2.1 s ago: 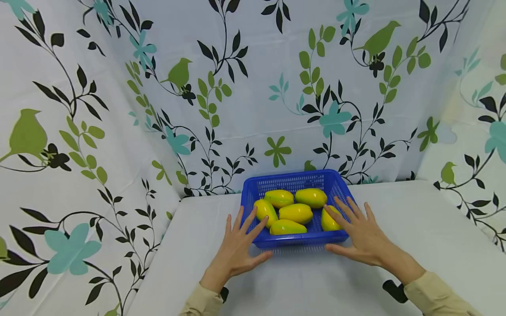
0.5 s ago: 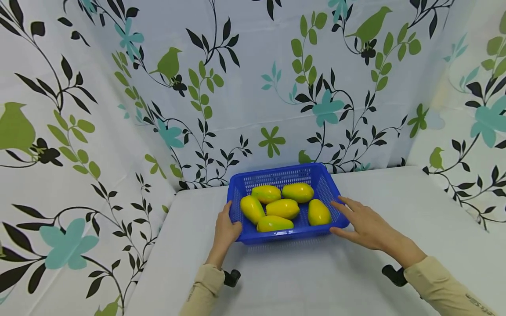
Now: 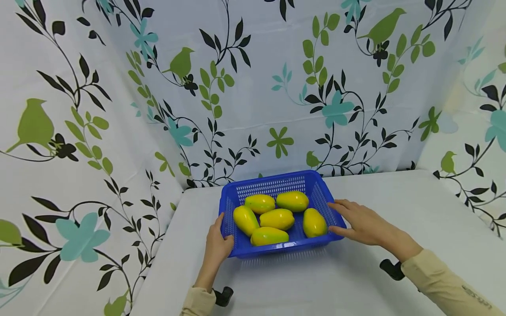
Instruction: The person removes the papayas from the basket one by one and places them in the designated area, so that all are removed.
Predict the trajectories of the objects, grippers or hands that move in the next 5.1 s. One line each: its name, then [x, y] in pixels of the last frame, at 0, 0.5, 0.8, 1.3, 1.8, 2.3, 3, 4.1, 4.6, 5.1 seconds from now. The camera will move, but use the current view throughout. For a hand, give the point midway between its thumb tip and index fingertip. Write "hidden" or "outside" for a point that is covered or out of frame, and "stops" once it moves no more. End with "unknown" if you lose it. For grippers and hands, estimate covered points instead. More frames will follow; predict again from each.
yellow papaya: [293, 201] [293, 201] [288, 207] [288, 207] [288, 207] [286, 207] [295, 202] [323, 185] [334, 188] [336, 197]
right hand: [324, 216] [297, 206] [285, 206] [278, 209] [283, 207] [283, 208] [291, 201] [322, 183] [332, 185] [333, 195]

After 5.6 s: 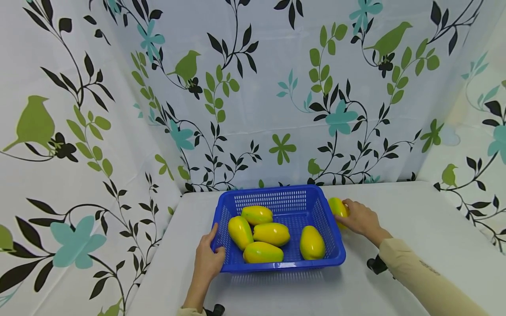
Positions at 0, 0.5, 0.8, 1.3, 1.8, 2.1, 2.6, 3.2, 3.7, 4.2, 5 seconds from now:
yellow papaya: [312, 243] [312, 243] [312, 243] [312, 243] [311, 244] [310, 244] [310, 242] [309, 236] [318, 216] [350, 211] [346, 236]
right hand: [335, 210] [334, 197] [319, 202] [297, 222] [292, 236] [292, 241] [293, 244] [292, 237] [302, 217] [334, 213] [328, 240]

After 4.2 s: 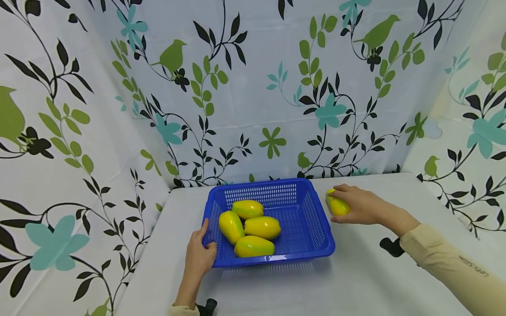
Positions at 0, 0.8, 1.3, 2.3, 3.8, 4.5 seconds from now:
yellow papaya: [340, 205] [336, 229] [336, 236] [337, 241] stops
right hand: [324, 207] [318, 233] [316, 237] [321, 210] [257, 226] [257, 223]

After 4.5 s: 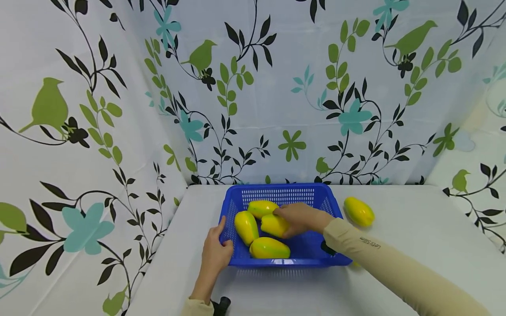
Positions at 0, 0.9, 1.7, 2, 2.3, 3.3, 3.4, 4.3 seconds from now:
yellow papaya: [278, 226] [309, 211] [368, 220] [373, 223] [371, 227] [366, 233] stops
right hand: [273, 225] [305, 211] [362, 218] [366, 222] [365, 226] [360, 229] [360, 227] [329, 199]

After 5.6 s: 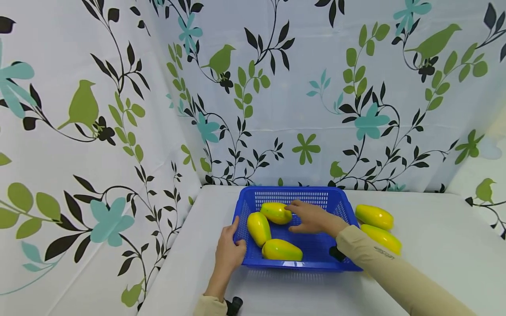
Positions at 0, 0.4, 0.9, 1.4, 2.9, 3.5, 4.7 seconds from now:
yellow papaya: [276, 213] [276, 213] [270, 216] [279, 222] [348, 196] [388, 195] [399, 214]
right hand: [283, 218] [272, 217] [268, 217] [276, 222] [348, 197] [386, 197] [398, 217]

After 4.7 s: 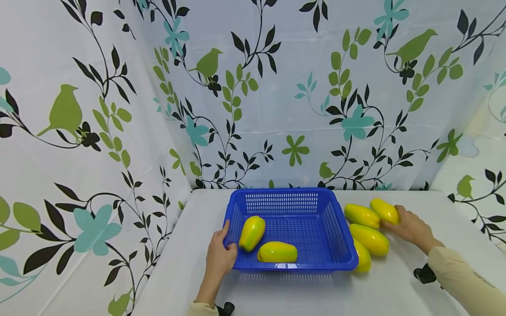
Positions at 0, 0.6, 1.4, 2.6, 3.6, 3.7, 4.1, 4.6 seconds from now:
right hand: [385, 216] [387, 215] [364, 194] [273, 206] [243, 233] [242, 232] [239, 232] [250, 230]

